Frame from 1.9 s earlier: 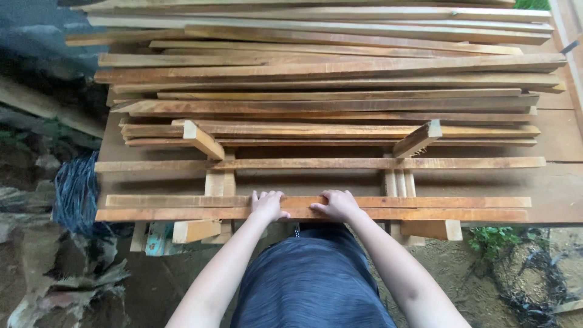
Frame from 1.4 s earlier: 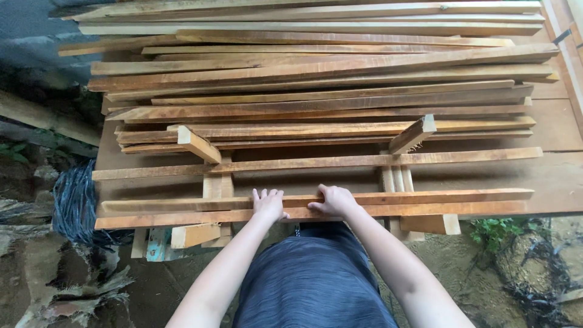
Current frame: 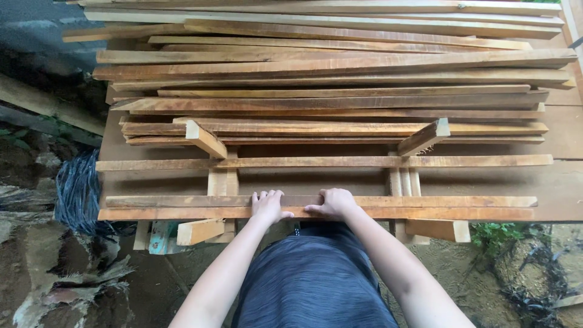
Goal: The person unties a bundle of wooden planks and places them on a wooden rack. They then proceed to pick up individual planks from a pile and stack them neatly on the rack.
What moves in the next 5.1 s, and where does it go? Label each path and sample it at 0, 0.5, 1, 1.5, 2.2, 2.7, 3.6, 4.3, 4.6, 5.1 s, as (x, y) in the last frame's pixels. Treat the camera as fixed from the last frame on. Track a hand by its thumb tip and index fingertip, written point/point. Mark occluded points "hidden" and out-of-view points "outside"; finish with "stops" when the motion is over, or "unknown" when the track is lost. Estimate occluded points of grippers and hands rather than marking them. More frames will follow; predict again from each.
golden-brown wooden plank: (332, 128) (332, 128) (328, 131) (327, 137) (330, 109) (319, 192) (324, 196) stops
left hand: (290, 215)/(281, 196) (289, 211)/(278, 202) (274, 155)/(269, 127) (269, 150)/(268, 135) (259, 123)/(257, 102) (262, 205)/(259, 187) (286, 216)/(284, 203) (288, 226)/(287, 208) stops
right hand: (305, 209)/(323, 205) (313, 194)/(320, 189) (342, 150)/(348, 124) (344, 150)/(349, 131) (355, 121)/(356, 99) (344, 200)/(344, 183) (324, 197)/(330, 189) (312, 200)/(316, 185) (312, 199)/(317, 187) (303, 198)/(317, 192)

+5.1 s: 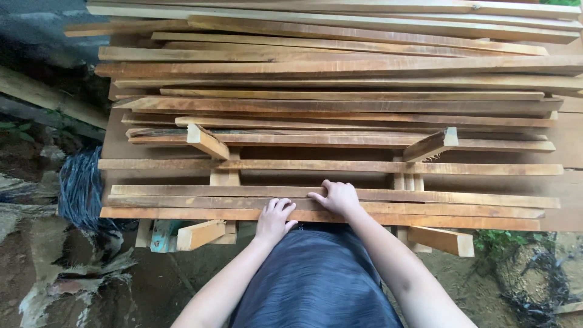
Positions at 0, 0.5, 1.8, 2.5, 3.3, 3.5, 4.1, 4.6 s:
reddish-orange wooden plank: (318, 216) (318, 216) (313, 192) (316, 194) (316, 194) (316, 204) stops
gray-brown and orange wooden plank: (322, 205) (322, 205) (318, 181) (321, 183) (321, 183) (321, 183) (321, 183) (320, 194)
golden-brown wooden plank: (332, 193) (332, 193) (307, 169) (330, 216) stops
left hand: (295, 224)/(294, 206) (294, 225)/(294, 207) (296, 196)/(298, 181) (289, 221)/(288, 205) (284, 202)/(276, 188) (284, 213)/(275, 198) (286, 224)/(276, 199) (285, 222)/(277, 186)
right hand: (310, 196)/(324, 191) (308, 200)/(324, 193) (320, 180)/(330, 166) (320, 217)/(326, 205) (329, 200)/(338, 189) (329, 208)/(337, 198) (319, 204)/(325, 189) (321, 201)/(327, 188)

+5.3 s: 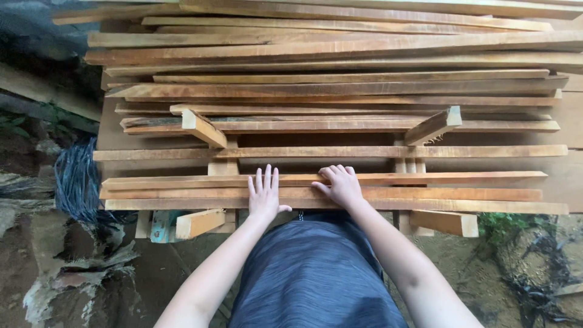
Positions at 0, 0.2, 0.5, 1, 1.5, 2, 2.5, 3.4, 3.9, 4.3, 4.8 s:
long tan wooden plank: (327, 152) (327, 152) (327, 152) (327, 152) (327, 152) (327, 152) (327, 152) (313, 187) (332, 206) stops
left hand: (289, 210)/(276, 170) (290, 207)/(275, 170) (289, 204)/(274, 169) (289, 207)/(274, 170) (290, 206)/(272, 170) (290, 207)/(273, 171) (289, 191)/(272, 172) (279, 195)/(275, 181) (279, 214)/(275, 200) (280, 213)/(276, 198) (282, 210)/(277, 196)
right hand: (314, 185)/(320, 171) (315, 181)/(319, 168) (311, 182)/(319, 170) (312, 182)/(319, 172) (312, 176)/(310, 171) (308, 180)/(312, 172) (306, 181)/(312, 172) (354, 199)/(355, 184) (353, 214)/(353, 199) (354, 214)/(355, 199) (358, 210)/(359, 194)

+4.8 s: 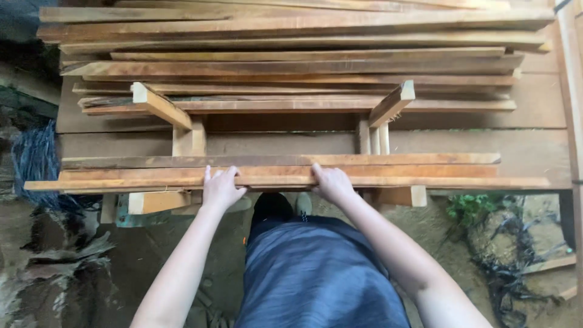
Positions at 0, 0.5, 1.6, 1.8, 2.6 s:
left hand: (242, 190)/(237, 177) (246, 193)/(242, 179) (255, 188)/(254, 176) (264, 191)/(263, 176) (272, 180)/(263, 180)
right hand: (316, 189)/(317, 174) (305, 193)/(305, 175) (297, 188)/(294, 173) (298, 190)/(295, 175) (282, 163)/(294, 164)

